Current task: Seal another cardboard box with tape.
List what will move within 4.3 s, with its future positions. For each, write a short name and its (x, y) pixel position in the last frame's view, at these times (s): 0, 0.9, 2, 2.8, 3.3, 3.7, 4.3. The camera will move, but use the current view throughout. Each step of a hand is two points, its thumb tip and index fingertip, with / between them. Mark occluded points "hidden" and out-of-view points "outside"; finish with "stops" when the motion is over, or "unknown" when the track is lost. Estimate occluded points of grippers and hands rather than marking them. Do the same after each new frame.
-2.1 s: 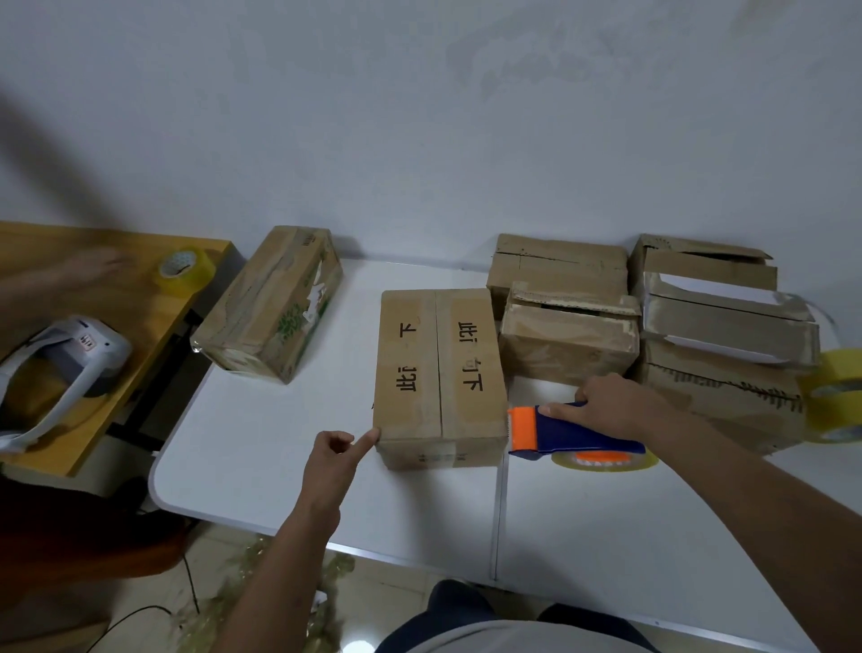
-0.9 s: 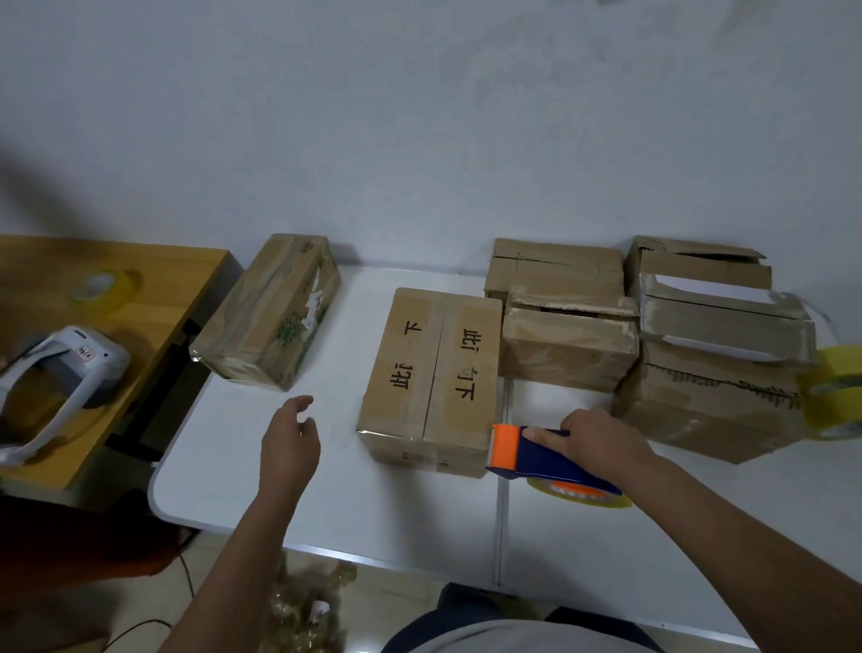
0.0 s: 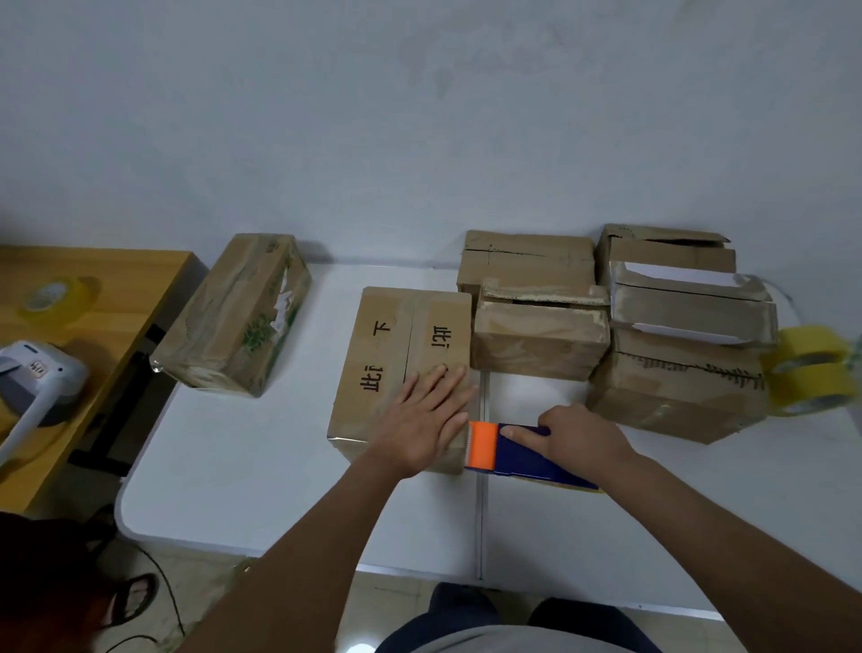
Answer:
orange and blue tape dispenser: (531, 452) (560, 464) (552, 448) stops
left hand: (463, 413)/(472, 383) (488, 425)/(471, 434) (482, 422)/(471, 430) (439, 412)/(450, 390) (441, 462)/(437, 403) (452, 455)/(439, 401) (445, 452)/(438, 403)
right hand: (502, 425)/(546, 446) (557, 440)/(574, 437) (516, 439)/(512, 415) (497, 432)/(489, 439) (498, 429)/(489, 434) (491, 417)/(485, 427) (466, 409)/(466, 398)

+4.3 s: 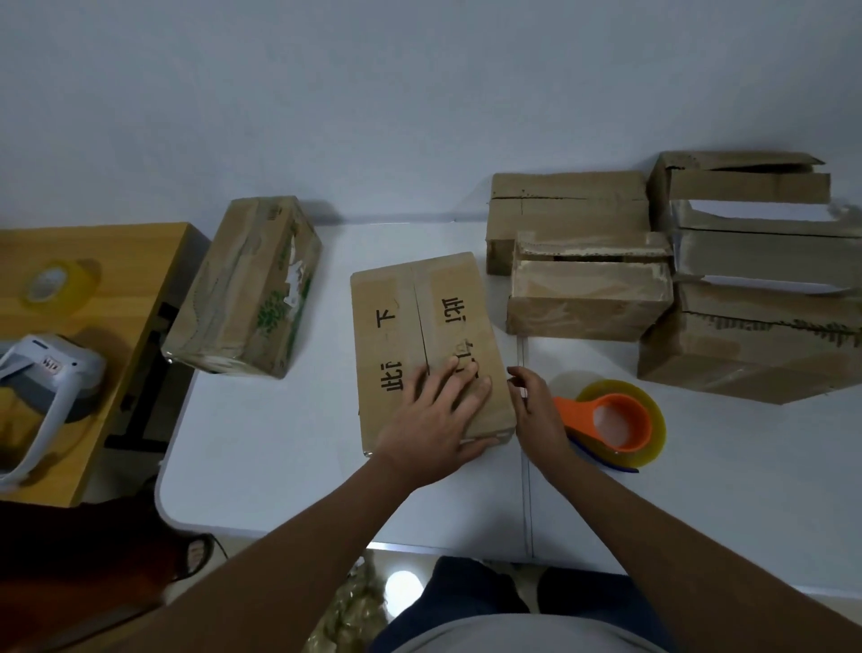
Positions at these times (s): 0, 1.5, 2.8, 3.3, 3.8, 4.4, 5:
cardboard box with black Chinese characters: (428, 353) (433, 355) (449, 348) (452, 348) (450, 350) (447, 350) (396, 348)
left hand: (491, 437)/(477, 381) (407, 352)/(418, 343) (351, 439)/(360, 440) (366, 425)/(365, 422) (368, 449)/(358, 408) (378, 458)/(365, 406) (449, 446)/(421, 377)
right hand: (509, 385)/(507, 372) (462, 423)/(450, 367) (390, 455)/(411, 388) (392, 452)/(414, 388) (393, 453)/(411, 388) (404, 469)/(409, 394) (448, 364)/(450, 352)

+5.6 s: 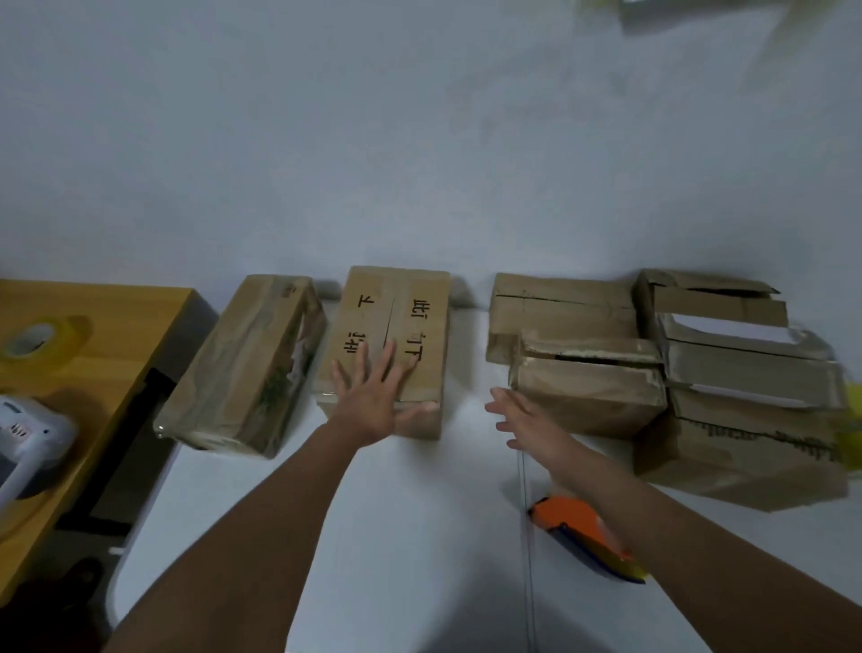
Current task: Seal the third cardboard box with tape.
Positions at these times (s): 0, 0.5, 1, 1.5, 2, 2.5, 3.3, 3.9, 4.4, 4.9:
cardboard box with black Chinese characters: (388, 346) (374, 333) stops
orange and blue tape dispenser: (583, 536) (583, 536) (607, 510) (609, 519) (665, 484) (631, 501) (607, 523) (629, 531) (631, 535) (628, 529)
small cardboard box with torn, pale seam: (587, 386) (587, 386) (581, 380) (559, 402) (539, 419) (566, 526) (570, 549) stops
left hand: (433, 401)/(411, 354) (421, 379)/(427, 336) (557, 399)/(563, 346) (517, 422)/(535, 368) (500, 441)/(515, 385) (508, 538)/(533, 476) (502, 484)/(511, 477) (518, 501)/(528, 496) (536, 472)/(553, 484) (522, 469)/(536, 475)
right hand: (496, 388)/(487, 391) (516, 412)/(509, 412) (575, 510)/(616, 528) (593, 549)/(603, 509) (684, 477)/(671, 501) (629, 452)/(624, 470) (605, 481)/(608, 486) (627, 491)/(616, 501) (625, 492)/(616, 493) (616, 485)/(614, 488)

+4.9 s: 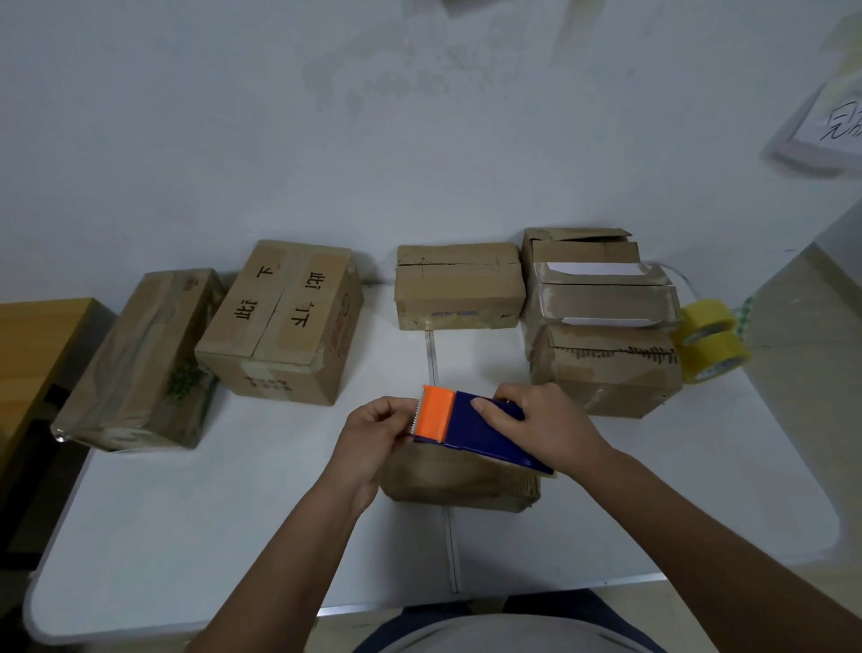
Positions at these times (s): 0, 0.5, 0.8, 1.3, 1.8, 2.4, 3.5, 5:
orange and blue tape dispenser: (481, 427) (493, 438) (476, 433) (470, 434) (470, 433) (480, 436) (513, 446) (549, 455)
small cardboard box with torn, pale seam: (461, 469) (461, 469) (461, 469) (461, 469) (458, 466) (460, 466) (422, 455) (422, 452)
left hand: (409, 404)/(422, 407) (350, 417)/(355, 418) (356, 426)/(359, 431) (380, 436)/(391, 442) (383, 435)/(396, 422) (434, 483)/(436, 403) (406, 463)/(396, 400) (456, 445)/(453, 408)
right hand: (476, 397)/(485, 405) (476, 404)/(497, 416) (460, 402)/(492, 413) (455, 402)/(488, 413) (454, 398)/(487, 412) (454, 401)/(491, 415) (483, 417)/(518, 431) (530, 438)/(545, 453)

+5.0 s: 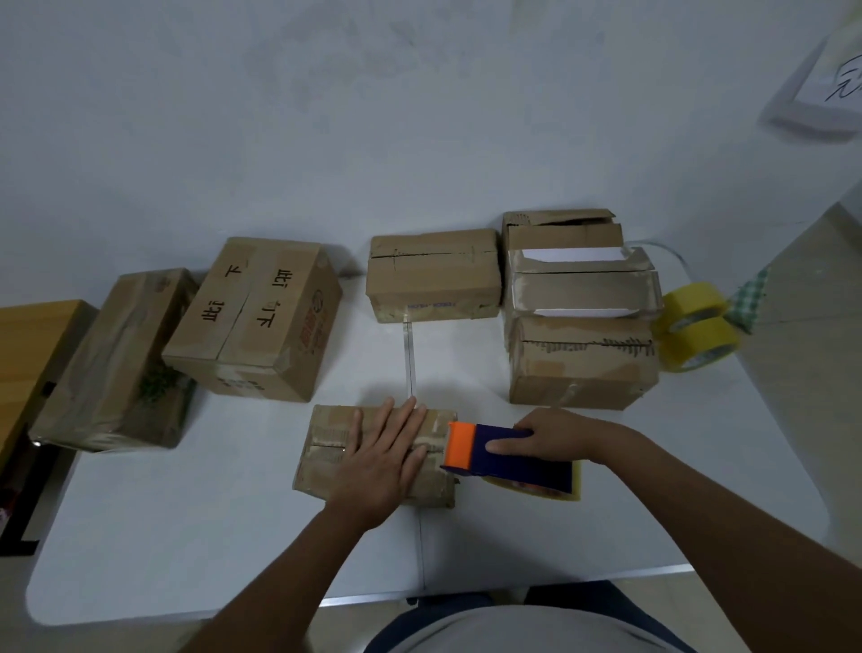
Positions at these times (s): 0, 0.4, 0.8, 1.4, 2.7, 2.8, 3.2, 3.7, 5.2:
orange and blue tape dispenser: (509, 456) (514, 459) (551, 458) (572, 453) (519, 454) (517, 451) (520, 456) (541, 451) (525, 447)
small cardboard box with torn, pale seam: (377, 455) (382, 453) (390, 452) (393, 451) (389, 460) (388, 462) (390, 464) (408, 426) (393, 413)
left hand: (416, 447)/(416, 407) (419, 447)/(419, 405) (427, 445)/(421, 403) (453, 496)/(440, 410) (464, 444)/(444, 409) (465, 443)/(443, 409) (467, 439)/(446, 396) (462, 483)/(478, 432) (419, 479)/(426, 429)
right hand: (487, 440)/(509, 453) (494, 439)/(513, 460) (527, 443)/(544, 457) (550, 439)/(563, 449) (501, 433)/(529, 429) (497, 428)/(524, 428) (503, 429)/(533, 438) (524, 443)/(553, 440) (500, 474)/(528, 453)

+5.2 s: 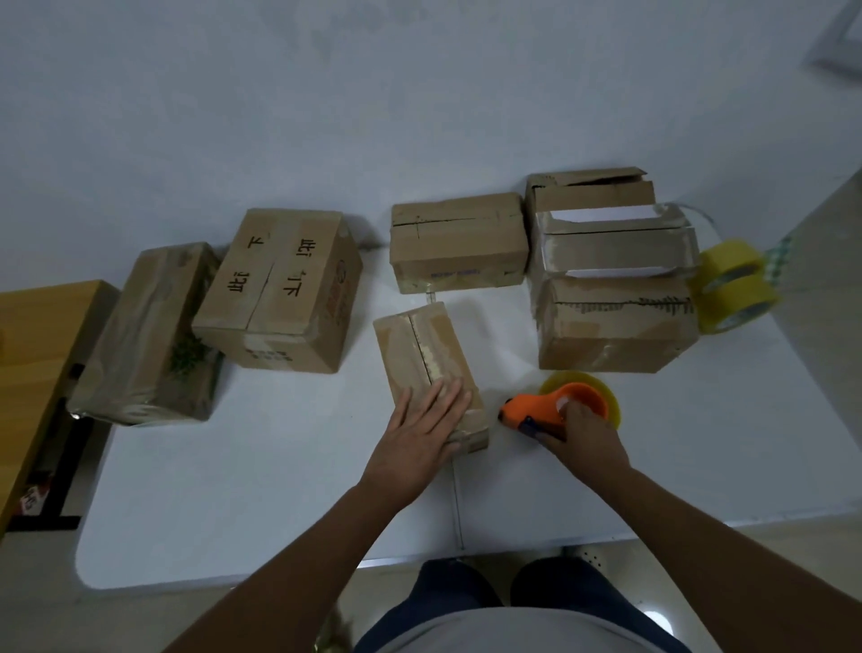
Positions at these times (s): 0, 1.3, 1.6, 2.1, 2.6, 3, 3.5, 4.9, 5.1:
orange and blue tape dispenser: (559, 411) (549, 406) (550, 402) (540, 392) (555, 409) (541, 405) (564, 395) (533, 396) (530, 397)
left hand: (457, 442)/(462, 393) (487, 364)/(497, 372) (477, 366)/(488, 373) (457, 361)/(467, 369) (399, 397)/(407, 408) (366, 397)/(371, 397) (356, 415)/(361, 421) (355, 403)/(368, 404) (349, 403)/(369, 406)
right hand: (535, 437)/(561, 416) (552, 387)/(560, 406) (543, 384)/(554, 392) (530, 375)/(542, 377) (525, 377)/(556, 394) (511, 378)/(538, 389) (526, 370)/(558, 383) (499, 377)/(544, 382) (496, 379)/(543, 386)

